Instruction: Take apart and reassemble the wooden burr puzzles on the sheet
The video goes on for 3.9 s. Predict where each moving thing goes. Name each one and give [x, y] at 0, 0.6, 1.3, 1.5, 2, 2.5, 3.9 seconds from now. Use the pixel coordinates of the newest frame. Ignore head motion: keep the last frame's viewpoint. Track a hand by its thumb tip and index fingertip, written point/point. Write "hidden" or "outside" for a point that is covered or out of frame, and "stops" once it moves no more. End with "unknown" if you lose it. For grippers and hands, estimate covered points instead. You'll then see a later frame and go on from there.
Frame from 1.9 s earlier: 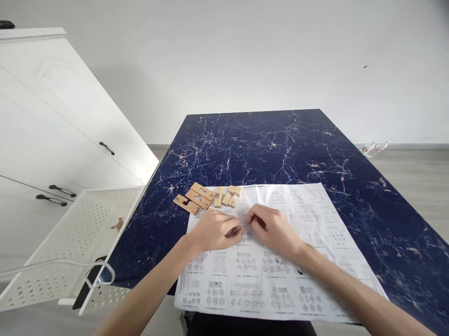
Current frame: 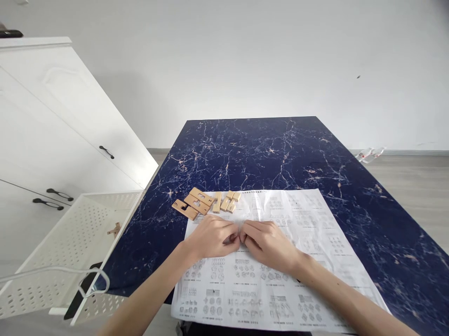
flat wooden plate with notch: [185, 209] [185, 209] hidden hidden hidden hidden [242, 227]
flat slotted wooden puzzle plates: [199, 201] [199, 201] [200, 201] [199, 201] [197, 200] [198, 197] [237, 204]
left hand: [237, 235]/[228, 243] [236, 236]/[228, 244] [204, 200]/[203, 194] [201, 202]/[197, 195] [197, 196]/[191, 203] [198, 193]/[190, 201] [239, 201]/[238, 212]
right hand: [249, 233]/[246, 246] [250, 233]/[245, 245] [250, 234]/[246, 245] [250, 235]/[246, 245] [251, 235]/[246, 245] [250, 235]/[246, 245] [252, 212]/[255, 224]

